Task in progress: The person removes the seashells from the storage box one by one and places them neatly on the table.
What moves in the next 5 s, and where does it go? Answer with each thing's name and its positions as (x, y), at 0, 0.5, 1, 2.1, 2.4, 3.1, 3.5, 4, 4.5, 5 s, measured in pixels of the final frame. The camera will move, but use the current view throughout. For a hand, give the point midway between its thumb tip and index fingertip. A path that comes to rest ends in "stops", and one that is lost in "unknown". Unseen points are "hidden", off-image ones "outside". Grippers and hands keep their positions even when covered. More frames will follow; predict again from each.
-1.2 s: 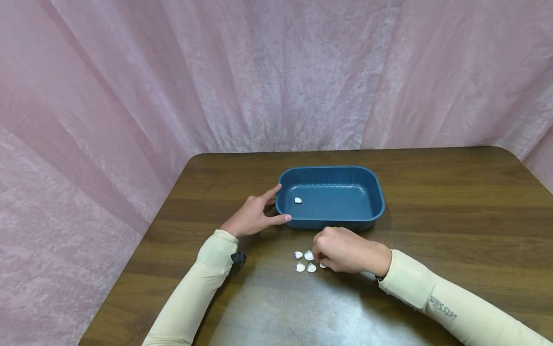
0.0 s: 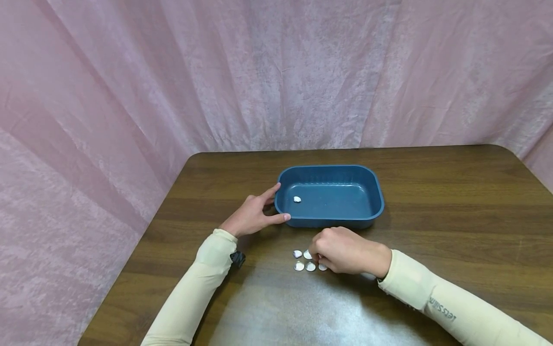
small white seashell: (297, 199) (297, 199) (297, 199) (296, 202) (298, 203) (299, 204) (300, 201) (307, 206) (319, 224) (332, 255)
right hand: (319, 260) (315, 244) (300, 223) (293, 199) (291, 198) (293, 203) (294, 200) (299, 202) (314, 222) (330, 249)

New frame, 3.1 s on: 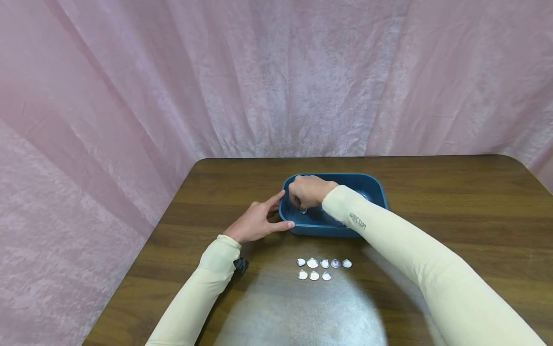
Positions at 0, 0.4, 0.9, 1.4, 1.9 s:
small white seashell: (303, 210) (305, 208) (311, 213) (324, 231) (337, 263)
right hand: (298, 209) (299, 207) (303, 209) (318, 230) (334, 257)

